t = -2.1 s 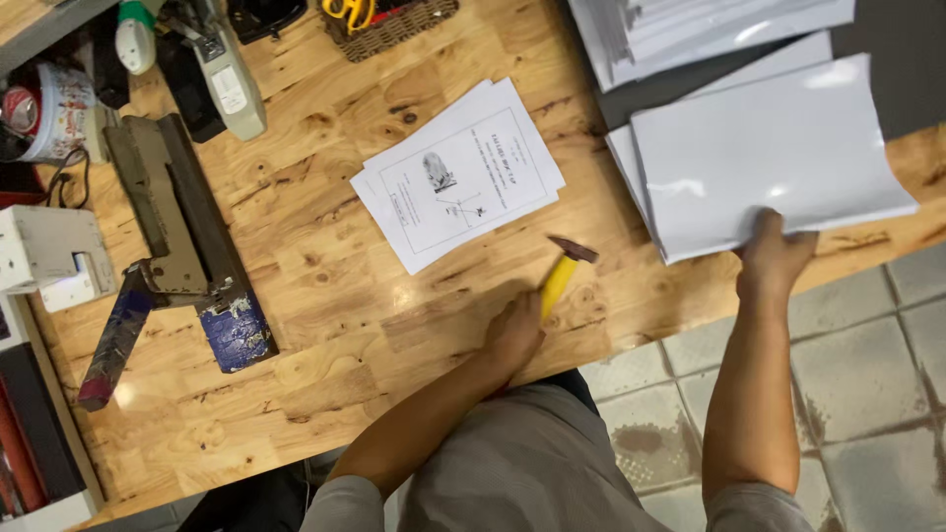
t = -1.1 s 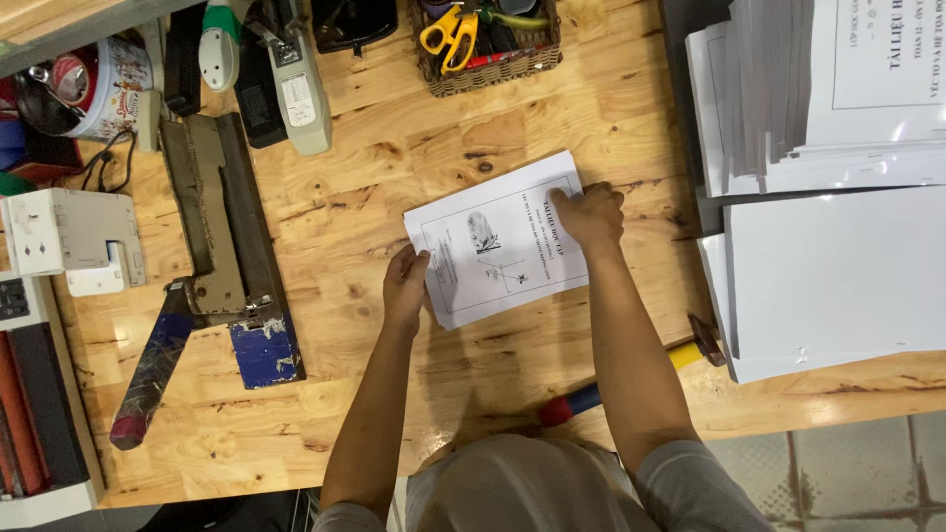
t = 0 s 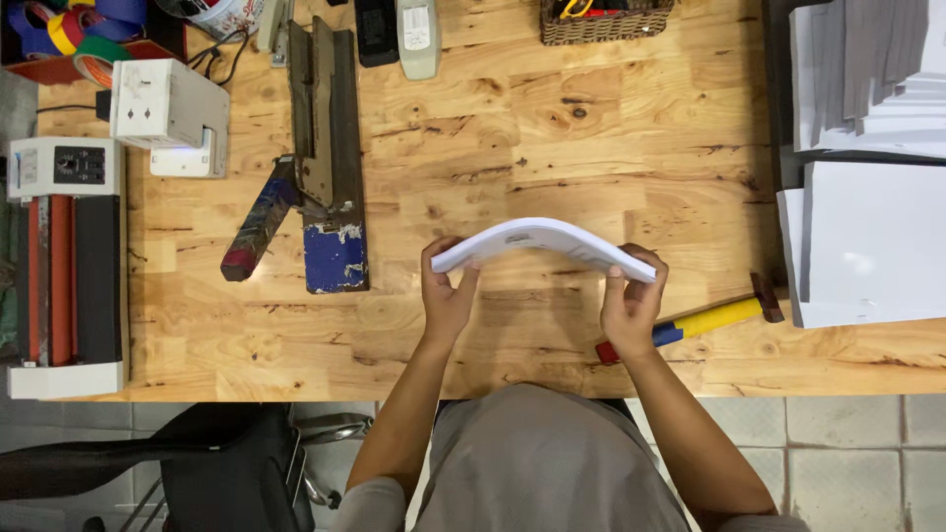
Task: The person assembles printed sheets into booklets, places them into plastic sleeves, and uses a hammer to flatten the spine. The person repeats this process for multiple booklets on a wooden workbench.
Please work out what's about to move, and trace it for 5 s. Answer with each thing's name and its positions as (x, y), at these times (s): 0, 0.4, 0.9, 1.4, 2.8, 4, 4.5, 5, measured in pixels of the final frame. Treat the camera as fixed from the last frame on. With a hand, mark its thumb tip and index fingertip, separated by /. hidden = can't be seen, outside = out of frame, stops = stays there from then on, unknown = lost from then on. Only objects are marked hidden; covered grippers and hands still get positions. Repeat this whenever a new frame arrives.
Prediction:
booklet of printed sheets with illustrated cover: (541, 236) (508, 258) (462, 272) (466, 281) (463, 274) (499, 285) (498, 280) (498, 277)
left hand: (478, 262)/(452, 237) (520, 319)/(465, 250) (519, 320)/(452, 247) (437, 274)/(365, 247) (391, 289)/(398, 272) (437, 314)/(443, 309) (435, 311)/(442, 307) (442, 318)/(446, 312)
right hand: (609, 267)/(633, 248) (550, 317)/(540, 277) (443, 309)/(430, 226) (497, 270)/(505, 258) (516, 111)/(511, 51) unknown

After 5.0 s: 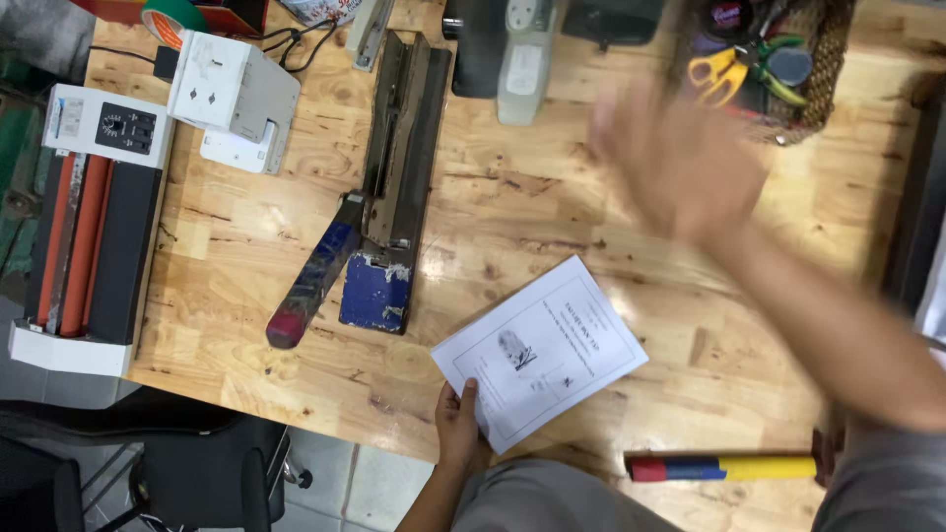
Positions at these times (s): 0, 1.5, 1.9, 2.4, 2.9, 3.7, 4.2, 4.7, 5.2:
booklet of printed sheets with illustrated cover: (538, 353) (447, 407) (536, 419) (489, 446) (392, 419) (332, 356) (290, 379) (229, 390) (255, 387)
left hand: (471, 384)/(475, 375) (377, 441)/(379, 418) (483, 457)/(469, 438) (428, 467)/(434, 462) (316, 445)/(316, 428) (265, 356)/(252, 332) (292, 447)/(247, 363) (282, 447)/(240, 359) (239, 379)/(221, 338)
right hand: (625, 164)/(607, 140) (570, 472)/(582, 450) (569, 399)/(613, 362) (516, 424)/(552, 384) (489, 446)/(491, 430) (390, 404)/(398, 397) (323, 430)/(323, 398) (209, 432)/(196, 354) (281, 420)/(283, 406)

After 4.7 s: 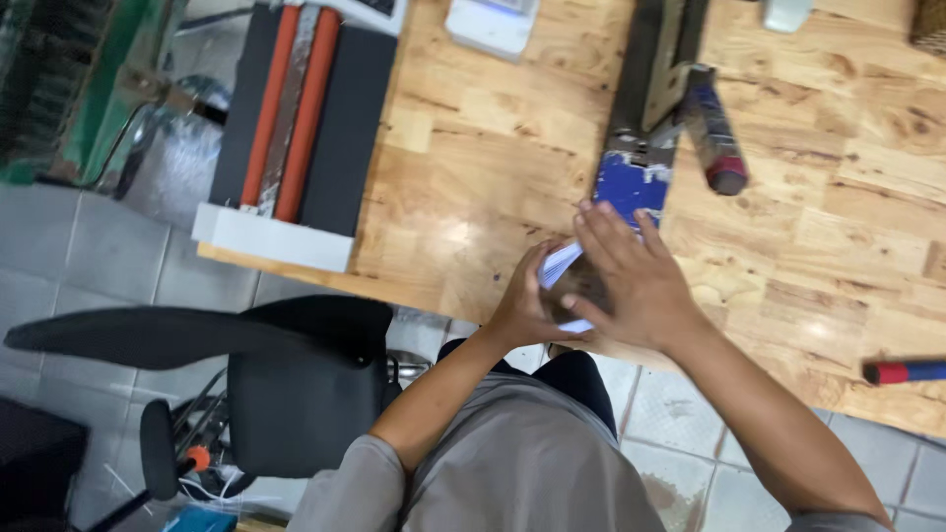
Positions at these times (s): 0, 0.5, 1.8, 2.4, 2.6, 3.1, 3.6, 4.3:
booklet of printed sheets with illustrated cover: (562, 269) (586, 267) (574, 286) (607, 253) (598, 259) (595, 243) (593, 249) (583, 245)
left hand: (587, 340)/(547, 243) (540, 266)/(517, 222) (637, 313)/(662, 292) (519, 246)/(513, 220) (520, 248)/(514, 226) (520, 243)/(515, 226) (514, 248)/(514, 225) (510, 243)/(507, 222)
right hand: (571, 306)/(580, 214) (646, 295)/(649, 280) (611, 310)/(622, 284) (683, 287)/(696, 267) (675, 289)/(696, 261) (668, 286)/(691, 269) (677, 285)/(723, 261) (672, 283)/(713, 256)

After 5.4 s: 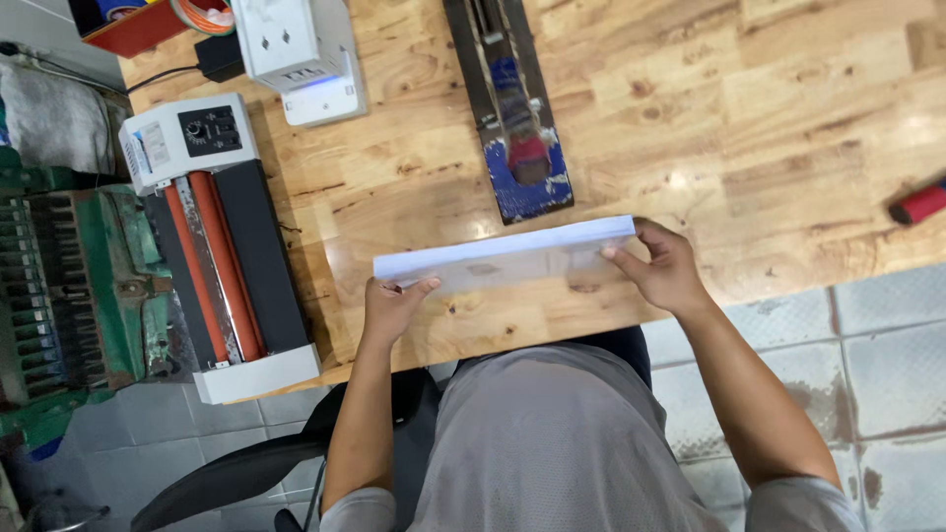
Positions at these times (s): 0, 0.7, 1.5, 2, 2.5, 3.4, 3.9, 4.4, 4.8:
hammer with yellow, blue and red handle: (921, 204) (921, 204) (921, 204) (921, 204) (921, 204) (921, 204) (921, 204) (921, 204) outside
booklet of printed sheets with illustrated cover: (506, 256) (508, 204) (505, 200) (504, 200) (576, 178) (577, 172) (614, 155) (735, 147) (706, 153)
heavy-duty stapler with blue base and lever: (510, 100) (510, 100) (491, 69) (497, 64) (497, 64) (496, 65) (481, 82) stops
left hand: (437, 279)/(430, 263) (444, 208)/(441, 209) (447, 206)/(448, 206) (441, 213)/(443, 212) (506, 185)/(474, 180) (610, 155)/(601, 148) (505, 79)/(496, 71) (620, 215)/(591, 195) (640, 238)/(608, 236)
right hand: (607, 247)/(607, 230) (593, 157)/(590, 161) (505, 104)/(515, 39) (574, 117)/(590, 102) (640, 118)/(634, 121) (634, 111)/(627, 116) (690, 122)/(677, 116) outside outside

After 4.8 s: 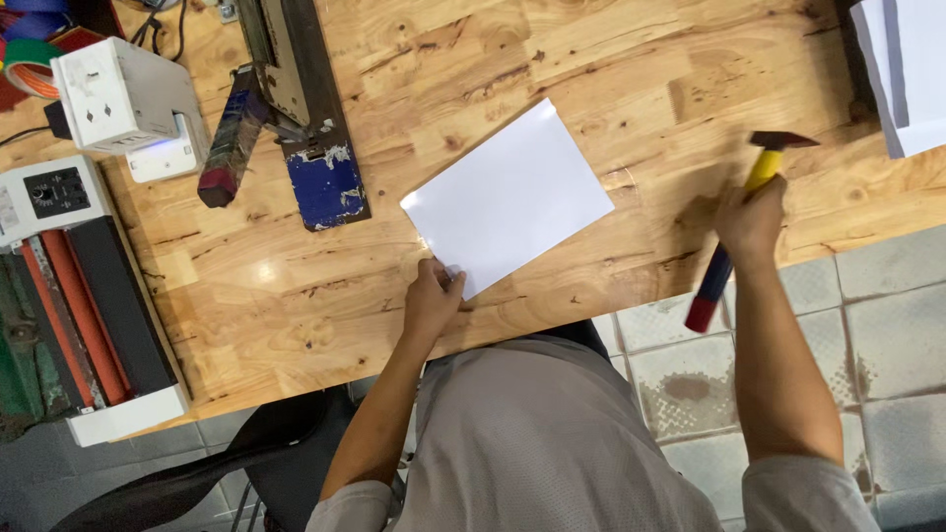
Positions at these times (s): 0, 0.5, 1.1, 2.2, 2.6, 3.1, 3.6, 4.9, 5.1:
hammer with yellow, blue and red handle: (743, 219) (576, 283) (560, 293) (588, 294) (609, 254) (603, 246) (619, 255) (715, 179) (715, 179)
booklet of printed sheets with illustrated cover: (507, 199) (513, 191) (511, 187) (510, 192) (510, 189) (506, 178) (509, 190) (685, 102) outside
left hand: (462, 275)/(439, 272) (487, 287)/(483, 297) (487, 284)/(485, 297) (495, 285)/(482, 289) (558, 245)/(566, 196) (553, 244)/(554, 188) (520, 239)/(510, 206) (654, 219)/(657, 189) (913, 246)/(930, 201)
right hand: (735, 183)/(749, 188) (555, 289)/(569, 276) (535, 303)/(551, 298) (560, 287)/(581, 287) (598, 254)/(619, 245) (591, 256)/(609, 249) (599, 253)/(615, 241) (731, 194)/(728, 170) (897, 175)/(871, 166)

